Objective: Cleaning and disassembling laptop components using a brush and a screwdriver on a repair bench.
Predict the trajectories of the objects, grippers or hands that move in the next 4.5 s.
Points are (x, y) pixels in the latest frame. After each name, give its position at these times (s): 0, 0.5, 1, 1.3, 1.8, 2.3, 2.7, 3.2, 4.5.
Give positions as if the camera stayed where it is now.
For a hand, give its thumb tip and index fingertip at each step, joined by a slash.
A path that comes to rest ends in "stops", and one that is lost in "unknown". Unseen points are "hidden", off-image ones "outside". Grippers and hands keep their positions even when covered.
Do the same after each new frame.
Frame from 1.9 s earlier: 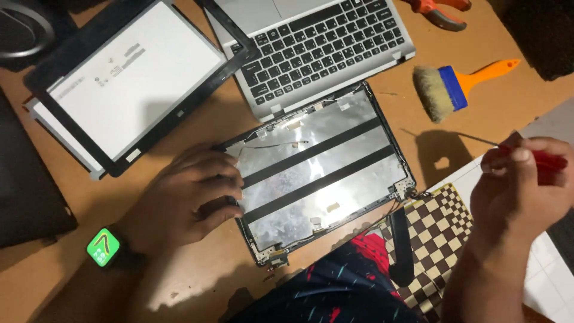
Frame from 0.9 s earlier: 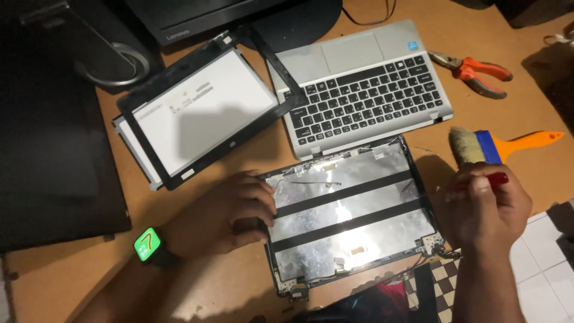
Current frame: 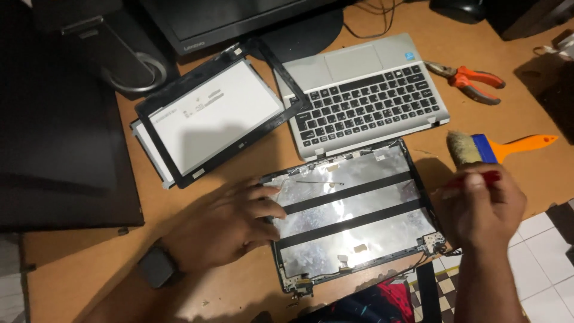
red-handled screwdriver: (462, 182) (390, 307) (325, 292) (310, 279) (351, 267) (434, 219) (446, 217) (466, 192) (454, 192)
thin antenna wire: (312, 182) (312, 182) (312, 182) (312, 182) (312, 182) (326, 184) (308, 169) (286, 150) (296, 147)
left hand: (273, 241)/(268, 246) (271, 232)/(271, 239) (270, 231)/(254, 245) (271, 245)/(249, 251) (282, 223)/(285, 215) (315, 198)/(321, 184) (317, 182)/(338, 178) (278, 151)/(282, 153) (296, 149)/(302, 148)
right hand: (467, 175)/(459, 178) (388, 322)/(372, 295) (318, 304)/(305, 281) (315, 289)/(304, 273) (356, 278)/(346, 260) (441, 222)/(435, 212) (457, 220)/(449, 212) (479, 189)/(470, 185) (468, 190)/(460, 187)

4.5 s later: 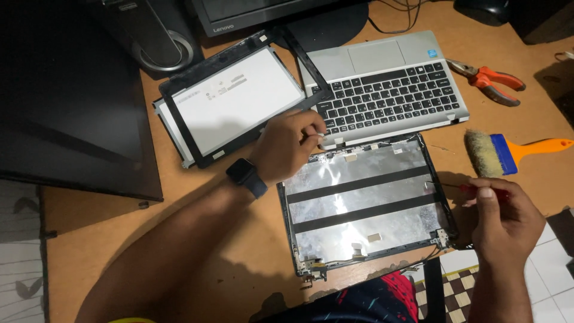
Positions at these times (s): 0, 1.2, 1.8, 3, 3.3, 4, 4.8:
red-handled screwdriver: (469, 188) (506, 205) (319, 251) (312, 265) (309, 262) (289, 284) hidden
thin antenna wire: (314, 135) (307, 146) stops
left hand: (316, 136)/(322, 135) (293, 187)/(299, 188) (280, 233)/(291, 243) (277, 247)/(285, 256) (280, 246)/(285, 257) (285, 271)/(291, 277) (286, 276)/(284, 268)
right hand: (484, 186)/(476, 183) (534, 209)/(513, 199) (321, 259)/(312, 244) (311, 272)/(306, 259) (303, 270)/(302, 255) (275, 295)/(273, 262) (273, 313)/(264, 295)

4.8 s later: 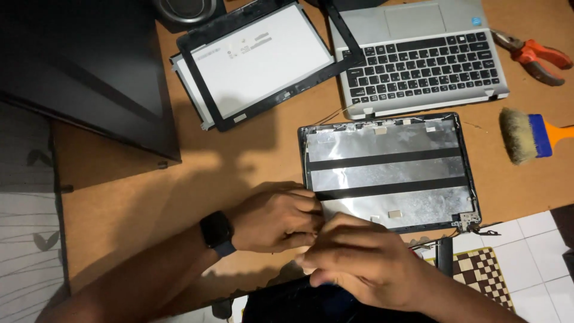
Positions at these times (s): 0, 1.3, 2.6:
left hand: (318, 243)/(310, 237) (315, 225)/(323, 242) (318, 236)/(313, 235)
right hand: (305, 278)/(299, 259) (341, 243)/(313, 244) (341, 232)/(333, 218)

